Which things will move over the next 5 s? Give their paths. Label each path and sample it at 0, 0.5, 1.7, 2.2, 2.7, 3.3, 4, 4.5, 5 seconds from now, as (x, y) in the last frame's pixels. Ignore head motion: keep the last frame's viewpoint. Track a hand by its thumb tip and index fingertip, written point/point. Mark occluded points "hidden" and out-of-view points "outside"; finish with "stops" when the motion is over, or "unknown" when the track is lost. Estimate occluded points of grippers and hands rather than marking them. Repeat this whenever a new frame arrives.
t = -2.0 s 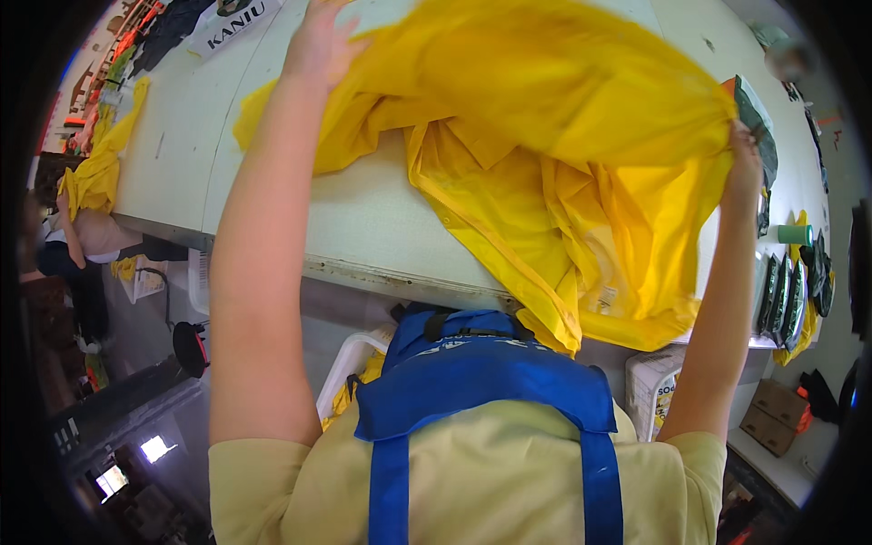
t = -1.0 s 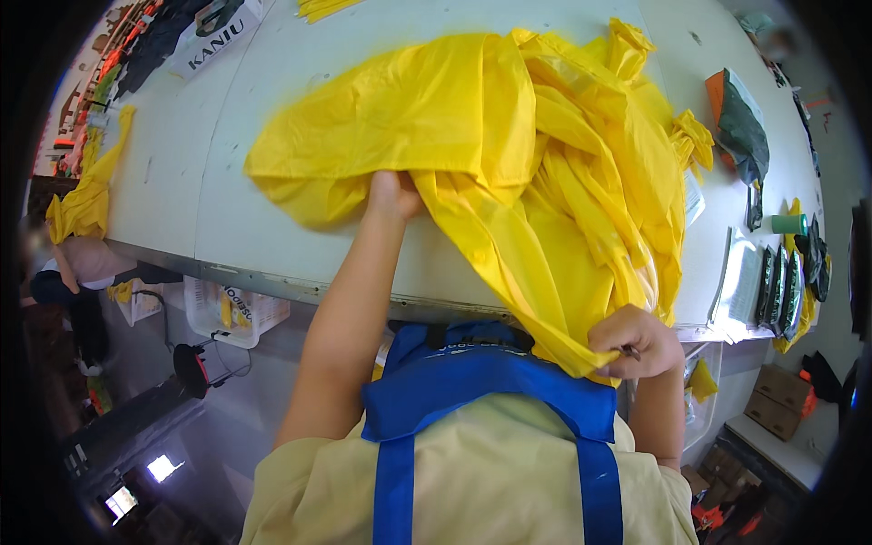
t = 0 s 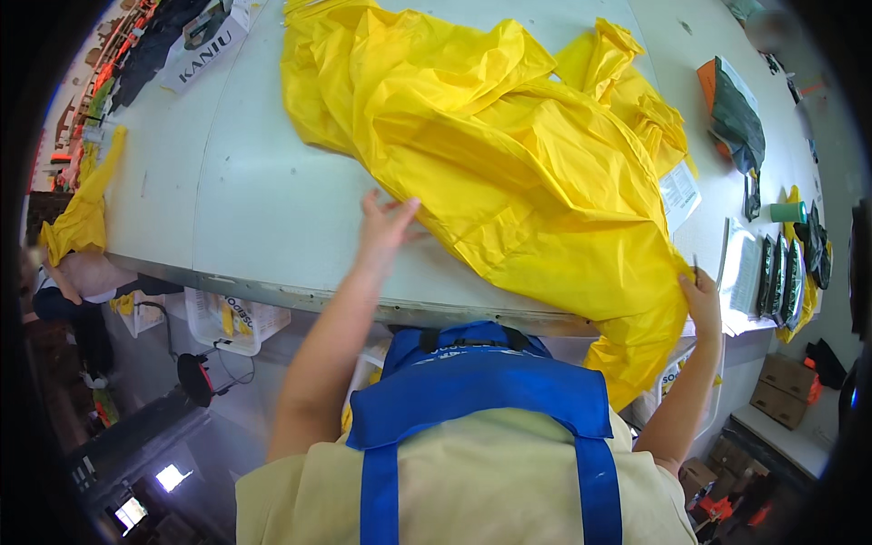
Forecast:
yellow raincoat: (525, 170) (503, 168) (497, 190) (483, 206) (480, 205) (495, 201) (497, 209) stops
black thread snips: (696, 270) (518, 248) (597, 312) (559, 282) (504, 289) (555, 277) (612, 262) (580, 260) (577, 281)
left hand: (417, 200)/(387, 187) (449, 240)/(463, 229) (476, 284)/(443, 229) (495, 306)/(453, 234) (496, 304)/(465, 240) (480, 313)/(452, 249) (529, 307)/(538, 297) (525, 310)/(525, 312) (520, 309)/(530, 310)
right hand: (684, 277)/(682, 275) (546, 251)/(513, 220) (571, 292)/(569, 289) (563, 291)/(569, 260) (504, 307)/(524, 281) (591, 221)/(596, 225) (578, 270)/(577, 261) (555, 276)/(559, 270) (575, 295)/(575, 279)

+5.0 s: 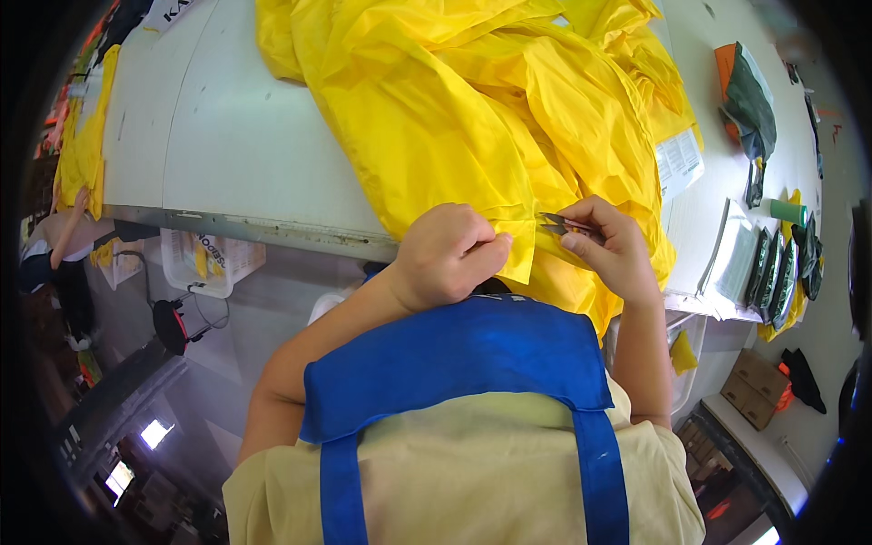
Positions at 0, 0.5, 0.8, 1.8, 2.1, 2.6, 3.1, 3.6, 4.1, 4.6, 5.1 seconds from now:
yellow raincoat: (484, 129) (486, 125) (490, 128) (482, 140) (467, 128) (452, 116) (453, 95) (451, 115) (443, 108) (443, 99) (459, 138)
black thread snips: (565, 225) (646, 143) (667, 120) (599, 56) (612, 44) (480, 256) (652, 139) (637, 176) (653, 181) (620, 197) (617, 195)
left hand: (497, 247)/(508, 249) (485, 244)/(498, 243) (448, 262)/(451, 251) (374, 187)/(351, 130) (381, 192)/(378, 143) (469, 104)/(455, 65) (500, 165)/(493, 135) (464, 113)/(469, 60) (536, 174)/(524, 213) (498, 205)/(531, 175) outside
right hand: (562, 240)/(564, 222) (589, 196)/(590, 180) (648, 118)/(660, 115) (587, 60)/(586, 60) (596, 46)/(586, 42) (479, 257)/(456, 248) (603, 133)/(599, 110) (604, 171)/(584, 171) (620, 188)/(581, 164) (567, 209)/(592, 203) (578, 89)/(567, 80)

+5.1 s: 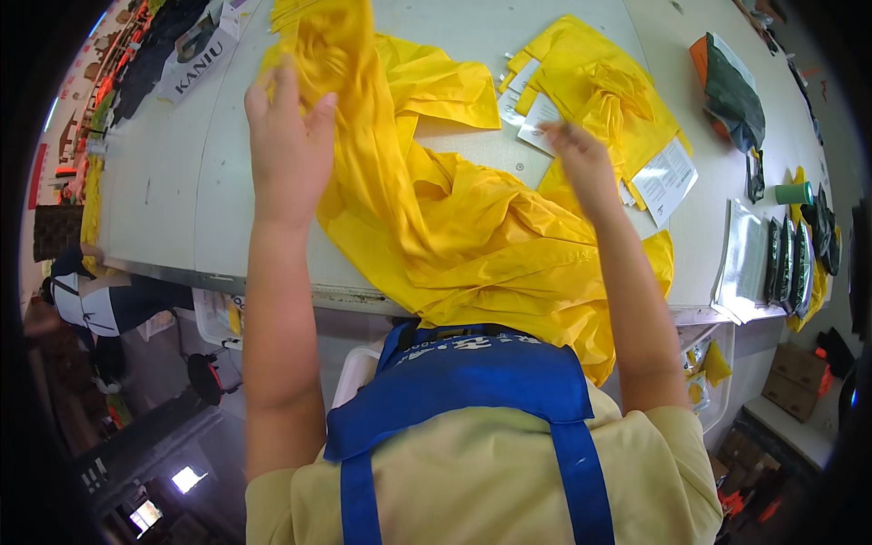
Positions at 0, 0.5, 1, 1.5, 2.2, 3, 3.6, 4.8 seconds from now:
yellow raincoat: (443, 204) (447, 185) (448, 164) (417, 181) (436, 206) (429, 209) (440, 208) (443, 204)
black thread snips: (583, 235) (583, 233) (583, 232) (569, 244) (601, 266) (614, 294) (565, 291) (581, 297)
left hand: (331, 98)/(301, 54) (471, 161)/(456, 114) (475, 225)/(479, 189) (496, 274)/(490, 183) (503, 270)/(496, 265) (488, 263)/(484, 273) (478, 253)/(478, 269) (479, 257)/(477, 270)
right hand: (549, 135)/(540, 129) (540, 241)/(518, 220) (568, 252)/(545, 229) (537, 250)/(537, 242) (555, 281)/(551, 258) (549, 290)/(560, 281) (550, 303)/(576, 275) (554, 310)/(583, 284)

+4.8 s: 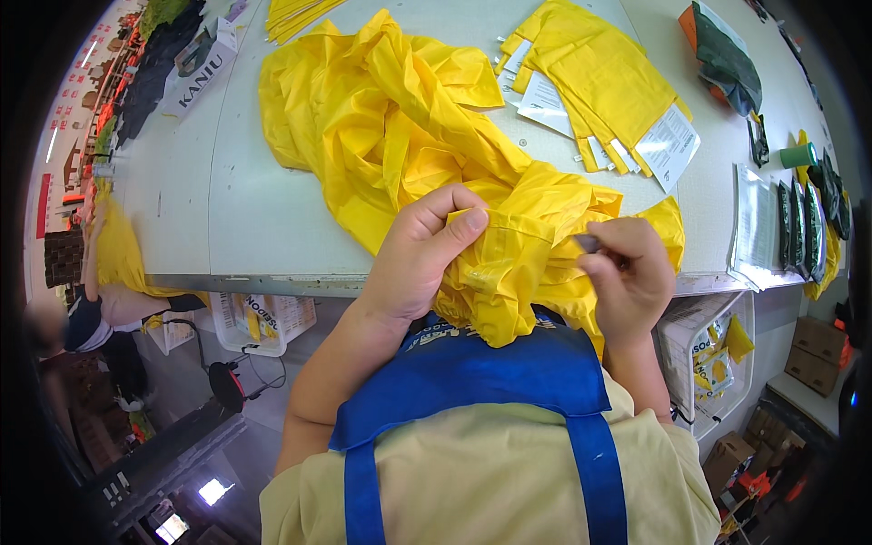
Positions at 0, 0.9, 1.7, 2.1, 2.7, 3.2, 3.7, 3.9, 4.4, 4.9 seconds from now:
yellow raincoat: (443, 163) (427, 160) (426, 164) (428, 171) (432, 179) (438, 184) (440, 175) stops
black thread snips: (590, 244) hidden hidden (583, 255) (574, 248) (613, 223) (636, 220) (588, 259) (597, 252) (602, 235)
left hand: (483, 212)/(483, 226) (474, 218)/(460, 191) (499, 221)/(503, 208) (493, 227)/(509, 228) (507, 276)/(508, 268) (511, 279)/(504, 270) (503, 260)/(499, 251) (503, 247)/(502, 219) (522, 237)/(516, 219) (511, 242)/(525, 245)
right hand: (564, 260)/(590, 231) (553, 254)/(559, 212) (579, 233)/(573, 198) (536, 272)/(545, 232) (531, 274)/(537, 238) (570, 239)/(576, 238) (562, 253)/(583, 198) (542, 280)/(563, 218) (563, 251)/(576, 221) (568, 254)/(572, 218)

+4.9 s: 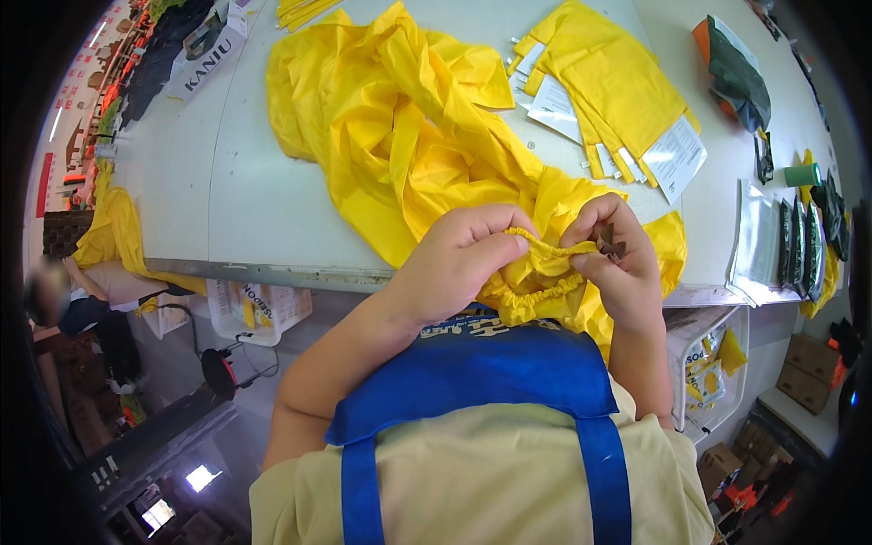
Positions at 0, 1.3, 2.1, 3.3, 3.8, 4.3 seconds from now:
black thread snips: (610, 245) (630, 226) (569, 248) hidden (503, 235) hidden
left hand: (521, 247)/(534, 250) (523, 251)/(542, 249) (526, 258)/(539, 259) (528, 298)/(561, 274) (380, 150)/(394, 138) (389, 120)/(378, 93)
right hand: (576, 261)/(581, 226) (601, 263)/(632, 211) (579, 266)/(588, 232) (693, 163)/(692, 156) (495, 235)/(499, 205) (602, 258)/(605, 240)

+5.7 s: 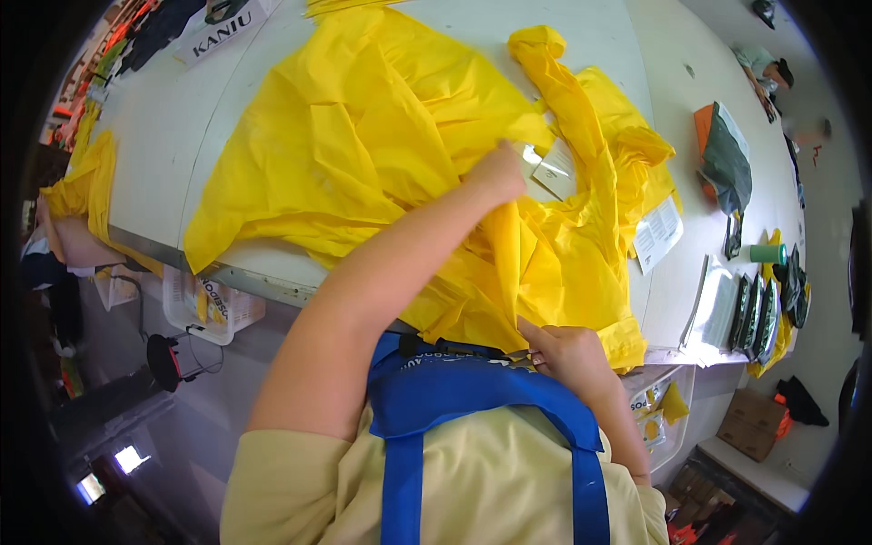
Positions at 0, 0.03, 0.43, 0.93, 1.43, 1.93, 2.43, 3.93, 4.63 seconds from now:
yellow raincoat: (443, 184) (445, 177) (430, 197) (373, 208) (412, 210) (420, 207) (421, 209) (391, 206) (404, 209)
black thread snips: (525, 357) (524, 358) (498, 295) (448, 186) (525, 141) (638, 81) (679, 110) (427, 269) (420, 279)
left hand: (520, 174)/(500, 143) (511, 170)/(493, 142) (441, 210)/(437, 173) (435, 244)/(420, 240) (378, 230)/(384, 213) (359, 213)/(361, 203) (348, 310)/(335, 294) (374, 296)/(366, 283) (366, 289)/(356, 272)
right hand: (541, 352)/(525, 323) (540, 355)/(524, 325) (544, 263)/(524, 226) (438, 222)/(437, 212) (512, 175)/(507, 167) (621, 95)/(619, 93) (677, 126)/(671, 124) (428, 277)/(426, 271) (418, 285)/(423, 282)

